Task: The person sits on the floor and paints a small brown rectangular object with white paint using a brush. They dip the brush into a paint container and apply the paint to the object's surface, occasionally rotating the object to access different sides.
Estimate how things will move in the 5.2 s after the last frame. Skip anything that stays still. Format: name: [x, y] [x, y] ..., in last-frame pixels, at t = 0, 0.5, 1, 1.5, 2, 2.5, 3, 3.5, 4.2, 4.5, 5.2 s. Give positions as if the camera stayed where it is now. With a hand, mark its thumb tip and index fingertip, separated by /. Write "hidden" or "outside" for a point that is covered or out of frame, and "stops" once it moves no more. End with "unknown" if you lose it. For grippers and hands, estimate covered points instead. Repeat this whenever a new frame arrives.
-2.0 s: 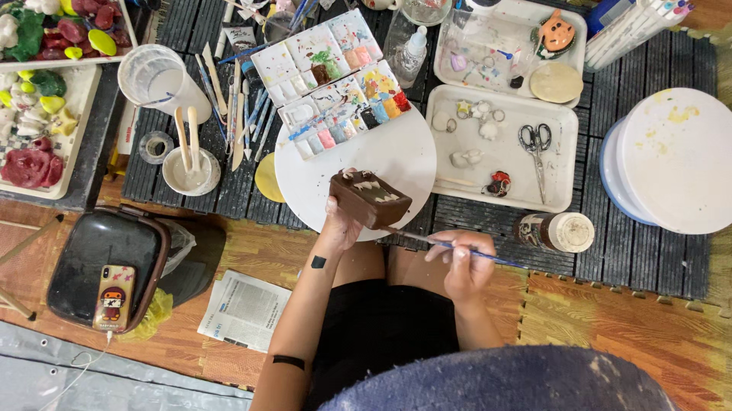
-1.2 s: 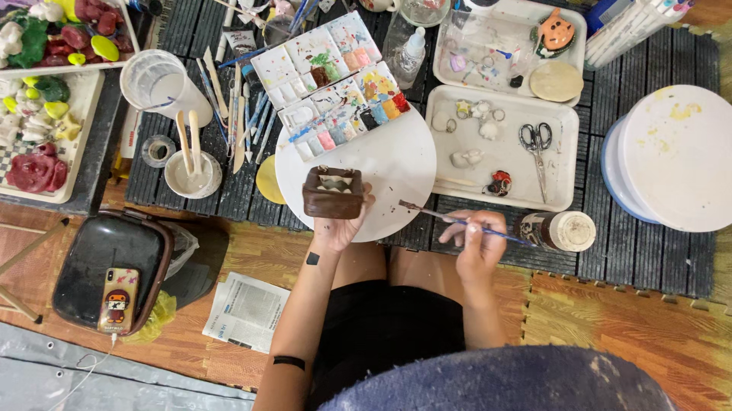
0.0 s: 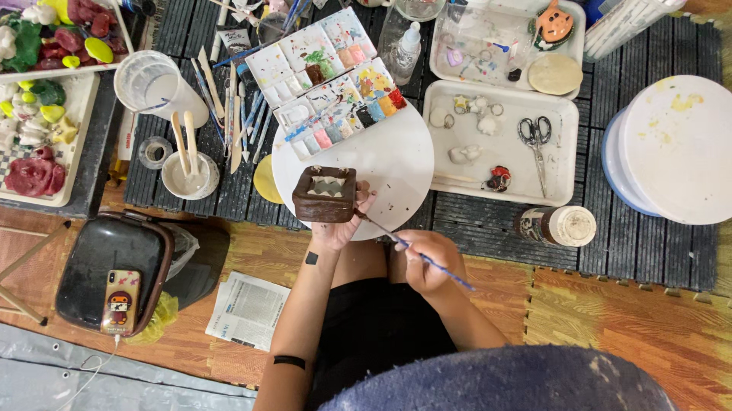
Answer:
brown rectangular monster figure: [325, 194] [326, 196] [331, 196] [332, 195] [334, 195] [337, 197] [353, 197] [368, 191] [375, 195] [365, 181] [363, 197]
blue-handled paintbrush: [414, 251] [424, 250] [415, 262] [425, 244] [431, 241] [453, 224] [434, 263] [458, 257] [482, 222] [477, 218] [460, 206]
left hand: [330, 187]/[353, 179] [329, 185]/[352, 180] [317, 184]/[350, 176] [327, 183]/[348, 174] [312, 181]/[350, 172] [304, 187]/[348, 174] [310, 200]/[347, 173] [337, 210]/[339, 177] [364, 214]/[330, 191] [360, 199]/[320, 184] [353, 230]/[321, 197]
right hand: [411, 243]/[418, 242] [421, 249]/[424, 243] [414, 258]/[418, 256] [427, 247]/[428, 238] [436, 242]/[433, 236] [462, 229]/[461, 220] [429, 259]/[437, 257] [459, 263]/[461, 255] [505, 226]/[498, 223] [491, 214]/[484, 213] [471, 206]/[468, 204]

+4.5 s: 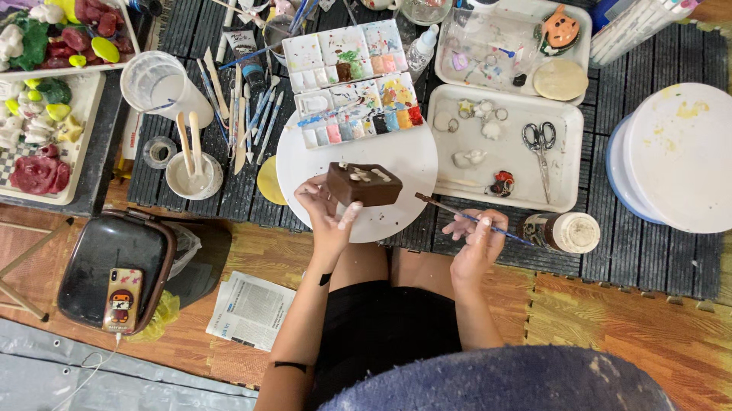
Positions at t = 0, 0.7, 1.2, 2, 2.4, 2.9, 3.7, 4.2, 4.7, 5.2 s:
brown rectangular monster figure: [364, 185] [362, 201] [367, 204] stops
blue-handled paintbrush: [476, 221] [459, 210] [456, 203] [413, 148] [392, 161] [382, 162] [384, 157] [408, 157] [396, 155] [395, 155]
left hand: [359, 203]/[319, 188] [352, 233]/[319, 201] [340, 223]/[321, 189] [304, 184]/[278, 164] [315, 182]/[275, 157] [320, 183]/[276, 154] [319, 179]/[277, 155] stops
right hand: [489, 217]/[483, 216] [469, 210]/[467, 208] [466, 203]/[464, 200] [420, 151]/[425, 145] [394, 165]/[400, 161] [386, 171]/[393, 169] [384, 159]/[401, 165] [407, 158]/[420, 165] [400, 156]/[415, 162] [397, 155]/[411, 162]

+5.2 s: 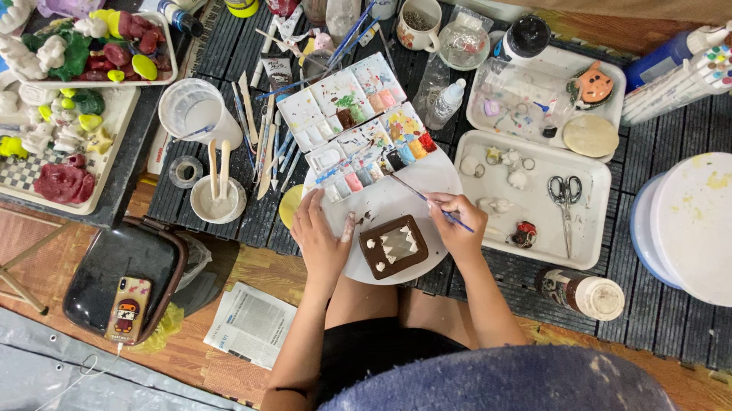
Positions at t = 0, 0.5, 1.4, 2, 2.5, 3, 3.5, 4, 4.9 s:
blue-handled paintbrush: [430, 202] [529, 231] [495, 228] [467, 226] [539, 227] [504, 212] [446, 152] [434, 112] [424, 130]
left hand: [354, 215]/[320, 191] [346, 229]/[332, 208] [373, 278]/[368, 218] [375, 245]/[387, 185] [376, 249]/[366, 219] [364, 245]/[353, 216] [359, 239]/[344, 210] [351, 235]/[332, 207] [331, 225]/[303, 204]
right hand: [433, 202]/[445, 211] [543, 236]/[550, 246] [503, 260]/[498, 251] [461, 249]/[451, 236] [497, 260]/[517, 235] [495, 252]/[508, 240] [470, 172]/[474, 168] [459, 132]/[461, 126] [457, 139]/[458, 133]

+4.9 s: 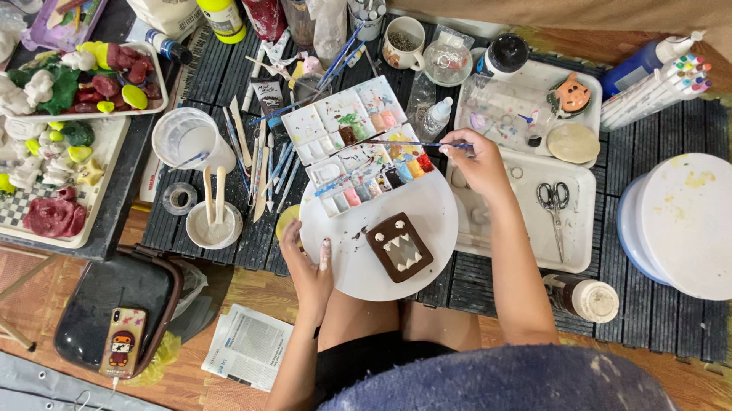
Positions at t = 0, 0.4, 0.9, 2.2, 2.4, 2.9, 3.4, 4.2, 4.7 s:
left hand: [326, 240]/[298, 222] [320, 237]/[295, 219] [318, 238]/[294, 216] [335, 235]/[316, 213] [336, 235]/[318, 213] [337, 237]/[323, 213] stops
right hand: [444, 150]/[444, 145] [444, 153]/[441, 148] [430, 153]/[428, 147] [445, 186]/[434, 174] [449, 188]/[439, 174] [461, 196]/[447, 186] [433, 262]/[426, 242] [388, 293]/[405, 261] [382, 294]/[403, 256]

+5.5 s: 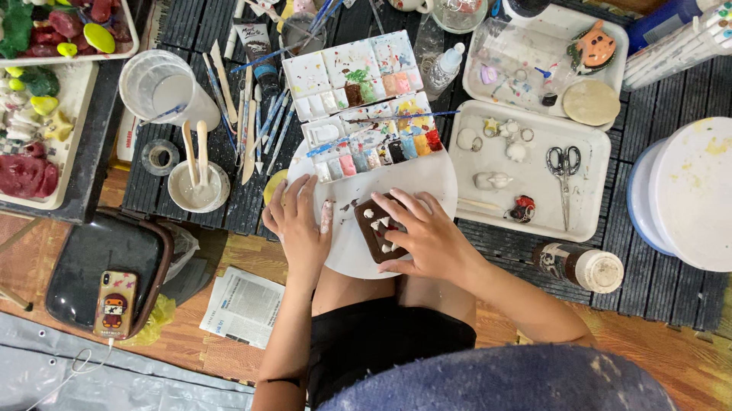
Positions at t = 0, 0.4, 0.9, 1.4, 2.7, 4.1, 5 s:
blue-handled paintbrush: [406, 116] [406, 116] [406, 116] [406, 116] [406, 116] [412, 109] [445, 105]
left hand: [329, 203]/[313, 178] [326, 205]/[312, 179] [336, 217]/[326, 193] [356, 239]/[342, 201] [344, 224]/[334, 198] stops
right hand: [380, 273]/[393, 241] [488, 202]/[459, 193] [478, 209]/[449, 205] [384, 258]/[396, 223] [451, 121]/[465, 98] [477, 105]/[462, 106] [482, 130]/[474, 117]

